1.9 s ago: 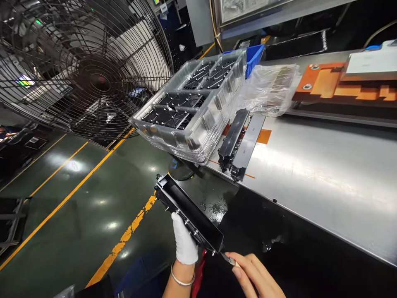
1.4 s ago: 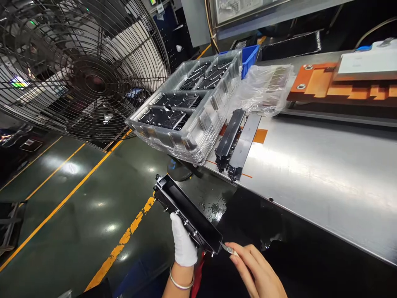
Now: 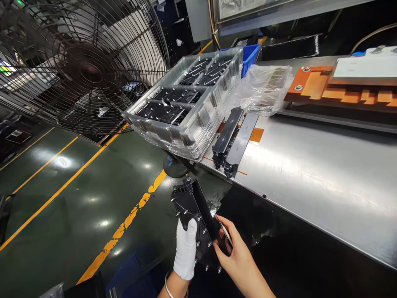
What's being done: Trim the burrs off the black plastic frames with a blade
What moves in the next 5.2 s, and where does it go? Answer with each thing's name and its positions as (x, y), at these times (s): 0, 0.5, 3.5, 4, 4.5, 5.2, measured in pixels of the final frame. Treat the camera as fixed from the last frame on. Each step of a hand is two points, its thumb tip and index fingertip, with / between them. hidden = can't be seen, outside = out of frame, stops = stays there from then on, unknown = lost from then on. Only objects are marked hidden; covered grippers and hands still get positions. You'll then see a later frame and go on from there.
black plastic frame with window: (197, 223) (205, 246) (187, 214) (198, 231) (222, 237) (222, 234)
silver utility knife: (228, 237) (241, 216) (225, 253) (238, 242) (253, 230) (249, 228)
left hand: (191, 215)/(191, 204) (201, 222)/(216, 235) (183, 204)/(182, 195) (193, 231)/(204, 216) (209, 246)/(213, 216) (209, 250)/(212, 215)
right hand: (215, 243)/(216, 219) (245, 220)/(237, 217) (218, 259)/(209, 243) unknown

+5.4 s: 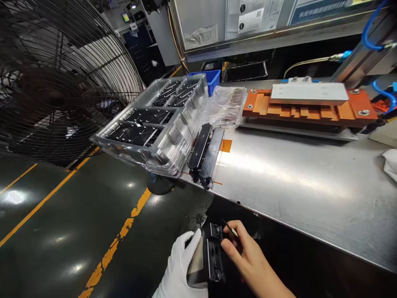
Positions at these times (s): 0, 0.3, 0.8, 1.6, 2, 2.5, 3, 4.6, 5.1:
black plastic frame with window: (206, 254) (200, 245) (202, 246) (181, 239) (183, 241) (182, 242) (184, 250) (177, 250) (183, 249)
silver utility knife: (233, 232) (228, 252) (231, 251) (226, 264) (233, 271) (244, 243) (238, 245) (228, 278) (221, 255)
left hand: (194, 274)/(194, 234) (191, 255)/(189, 228) (193, 259)/(190, 228) (182, 239)/(197, 221) (181, 241)/(199, 222) (180, 245)/(203, 225) (179, 258)/(205, 239) (172, 246)/(177, 223) unknown
right hand: (227, 233)/(225, 233) (229, 253)/(218, 253) (227, 263)/(226, 269) (217, 248)/(215, 262) (223, 242)/(211, 254) (234, 247)/(226, 230) (232, 250)/(221, 235) (230, 265)/(219, 277) (222, 255)/(219, 268)

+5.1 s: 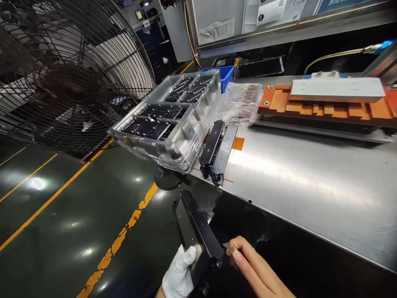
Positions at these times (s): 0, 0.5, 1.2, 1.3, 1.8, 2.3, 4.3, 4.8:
black plastic frame with window: (193, 241) (202, 241) (198, 239) (197, 239) (201, 244) (200, 237) (167, 242) (169, 242)
silver utility knife: (233, 250) (234, 257) (241, 257) (235, 241) (237, 237) (242, 244) (227, 262) (228, 262)
right hand: (234, 250)/(229, 263) (217, 285)/(233, 269) (232, 265)/(239, 274) (236, 245)/(228, 255) (224, 246)/(233, 244) (232, 245)/(232, 254) (222, 241)/(211, 249) (221, 244)/(214, 255)

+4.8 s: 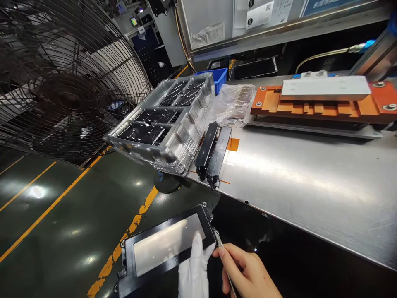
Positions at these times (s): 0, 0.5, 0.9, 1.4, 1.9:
black plastic frame with window: (167, 247) (170, 236) (175, 232) (179, 228) (188, 227)
silver utility knife: (226, 265) (229, 238) (264, 242) (261, 238) (258, 241)
left hand: (209, 256)/(200, 236) (199, 233)/(201, 228) (201, 234)/(201, 226) (205, 234)/(205, 240) (207, 235)/(206, 238)
right hand: (218, 247)/(212, 259) (230, 242)/(220, 237) (224, 244)/(226, 233) (225, 247)/(228, 238) (224, 266)/(232, 248)

